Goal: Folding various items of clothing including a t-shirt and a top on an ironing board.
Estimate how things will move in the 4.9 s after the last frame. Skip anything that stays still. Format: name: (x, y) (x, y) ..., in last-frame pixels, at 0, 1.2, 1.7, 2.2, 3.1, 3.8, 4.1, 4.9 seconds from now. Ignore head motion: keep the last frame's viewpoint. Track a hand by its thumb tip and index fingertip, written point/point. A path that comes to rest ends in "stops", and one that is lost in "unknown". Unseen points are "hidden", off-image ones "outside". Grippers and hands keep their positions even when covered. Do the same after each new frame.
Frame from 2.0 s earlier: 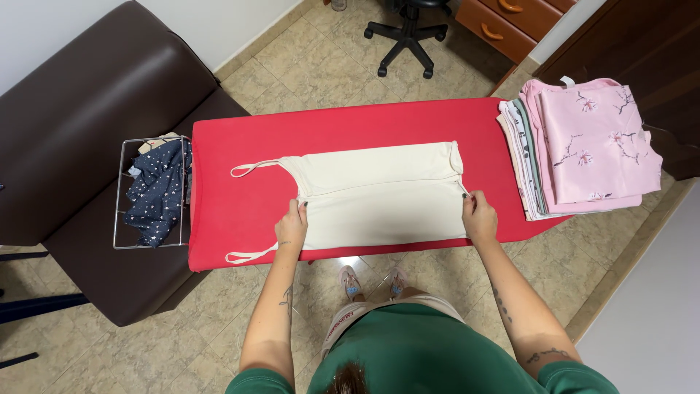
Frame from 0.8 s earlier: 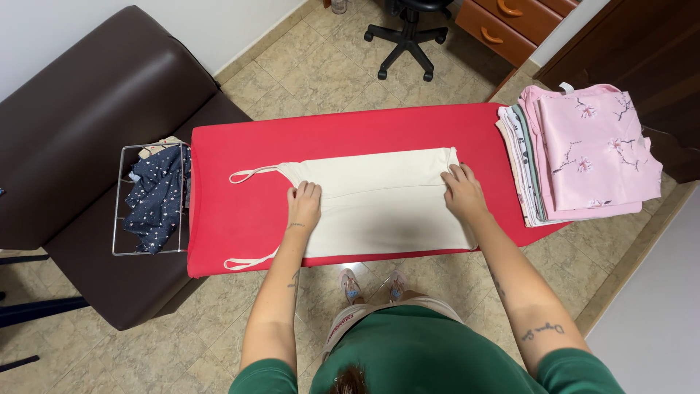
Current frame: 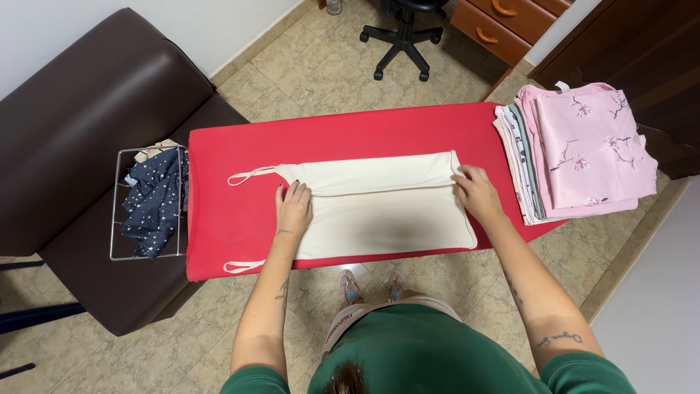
cream camisole top with bow: (374, 206) (369, 212) (368, 212) (369, 212) (372, 214) (372, 211) (379, 208) (330, 212)
left hand: (308, 197)/(309, 189) (346, 184)/(340, 162) (326, 182)/(312, 162) (328, 189)/(322, 165) (319, 225)/(314, 203) (452, 215)/(450, 192) (466, 211)/(461, 187) (279, 203)/(305, 187)
right hand: (457, 185)/(452, 177) (411, 175)/(408, 154) (422, 176)/(443, 151) (420, 186)/(433, 159) (443, 216)/(449, 190) (453, 190)/(459, 191) (467, 187)/(461, 185) (304, 209)/(310, 183)

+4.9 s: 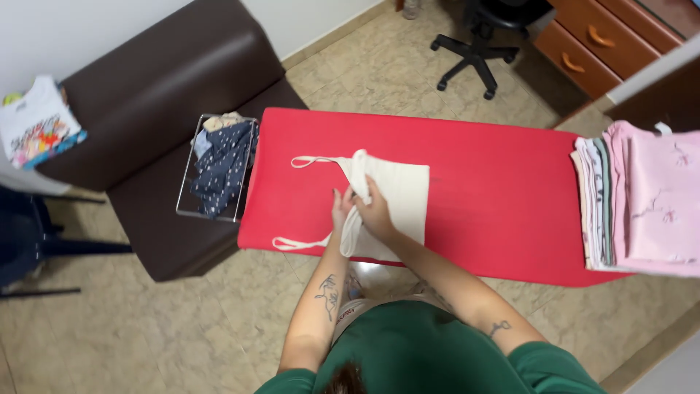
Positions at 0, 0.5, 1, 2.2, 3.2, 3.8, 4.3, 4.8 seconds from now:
cream camisole top with bow: (381, 206) (382, 205) (410, 213) (372, 205) (360, 211) (403, 156) (416, 200) (418, 205)
left hand: (333, 187)/(359, 177) (342, 178)/(364, 174) (392, 177)/(393, 155) (313, 188)/(340, 175) (360, 214)/(350, 192) (354, 140)/(384, 128) (372, 234)/(366, 207) (373, 244)/(365, 223)
right hand: (358, 197)/(368, 173) (368, 195)/(371, 177) (487, 219)/(485, 210) (345, 192)/(350, 165) (392, 208)/(401, 200) (407, 208)/(388, 188) (448, 290)/(433, 272) (462, 252)/(471, 239)

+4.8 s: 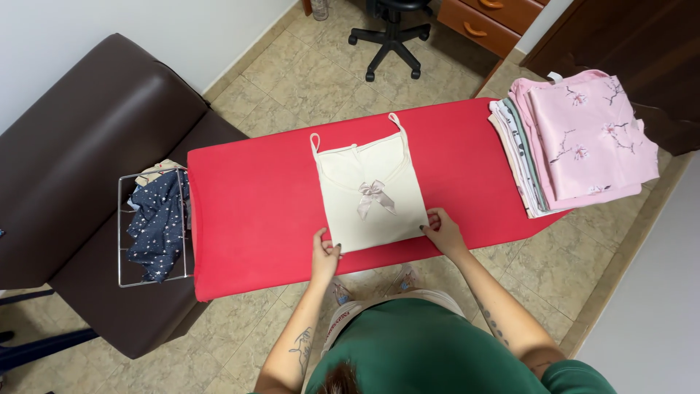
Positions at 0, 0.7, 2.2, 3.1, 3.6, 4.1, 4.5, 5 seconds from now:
cream camisole top with bow: (371, 195) (359, 193) (552, 130) (392, 159) (381, 176) (372, 179) (355, 197) (354, 194)
left hand: (339, 245)/(326, 227) (325, 206)/(328, 195) (516, 140)/(506, 122) (346, 136)/(356, 117) (373, 177)/(375, 157) (396, 213)/(387, 190) (284, 244)/(277, 238) (351, 211)/(335, 182)
right hand: (423, 228)/(428, 212) (393, 194)/(388, 182) (624, 125)/(621, 106) (426, 181)/(423, 153) (409, 240)/(403, 227) (398, 206)/(394, 198) (401, 184)/(395, 169) (406, 152)/(411, 154)

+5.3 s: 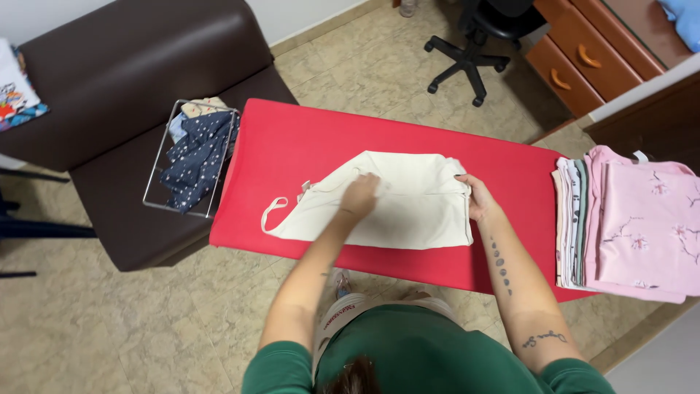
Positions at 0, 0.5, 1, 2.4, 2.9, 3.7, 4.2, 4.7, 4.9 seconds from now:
cream camisole top with bow: (388, 202) (385, 205) (387, 197) (423, 74) (394, 184) (396, 201) (396, 190) stops
left hand: (375, 193)/(379, 181) (299, 158)/(294, 150) (340, 211)/(339, 188) (318, 83)/(325, 50) (313, 238)/(326, 227) (313, 212)/(319, 201) (331, 114)/(328, 97) (322, 104)/(322, 108) (306, 93)/(304, 94)
right hand: (462, 180)/(450, 180) (469, 181)/(469, 182) (437, 213)/(441, 192) (568, 138)/(556, 129) (498, 254)/(488, 248) (492, 259)/(476, 257) (475, 145)/(491, 136) (471, 131)/(477, 138) (476, 133)/(478, 141)

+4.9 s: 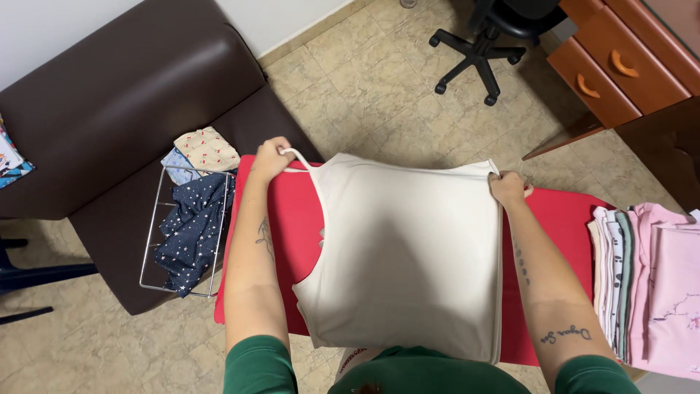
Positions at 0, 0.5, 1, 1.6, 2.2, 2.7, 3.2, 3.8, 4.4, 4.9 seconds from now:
cream camisole top with bow: (407, 258) (412, 260) (412, 267) (412, 275) (413, 277) (402, 274) (407, 280) (412, 273) (412, 248) (411, 243)
left hand: (291, 153)/(288, 153) (267, 174)/(271, 154) (304, 300)/(310, 277) (291, 299)/(288, 282) (243, 289)/(238, 274) (361, 357)/(381, 332) (350, 340)/(374, 326) (318, 333)/(325, 319) (324, 248)/(319, 246) (324, 241)/(315, 235)
right hand: (490, 174)/(493, 181) (497, 173)/(499, 178) (442, 232)/(439, 211) (393, 279)/(385, 258) (393, 288)/(388, 262) (404, 370)/(400, 335) (476, 373)/(461, 351) (515, 366)/(506, 350) (526, 269)/(520, 261) (519, 266)/(529, 261)

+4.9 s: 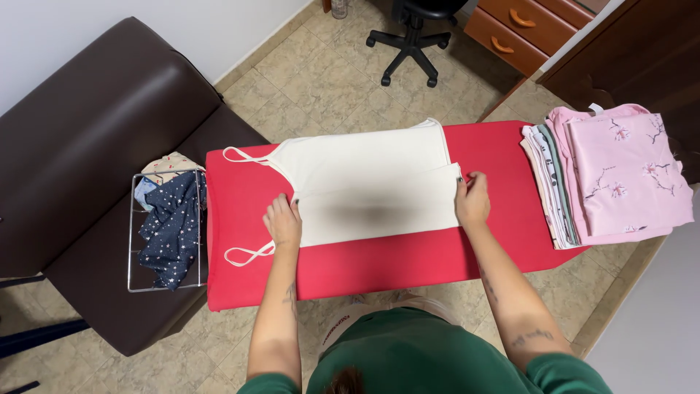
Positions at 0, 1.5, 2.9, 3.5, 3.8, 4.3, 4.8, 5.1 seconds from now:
cream camisole top with bow: (370, 186) (383, 208) (386, 195) (382, 206) (380, 209) stops
left hand: (295, 202)/(286, 200) (287, 274)/(299, 250) (313, 149)/(310, 125) (306, 173)/(307, 166) (306, 211)/(315, 203) (317, 225)/(322, 214) (308, 193)/(302, 173) (279, 193)/(279, 185)
right hand: (460, 180)/(468, 176) (493, 261)/(473, 243) (441, 136)/(436, 108) (452, 155)/(452, 151) (465, 198)/(460, 188) (467, 186)/(458, 178) (459, 172)/(459, 163) (456, 162)/(462, 168)

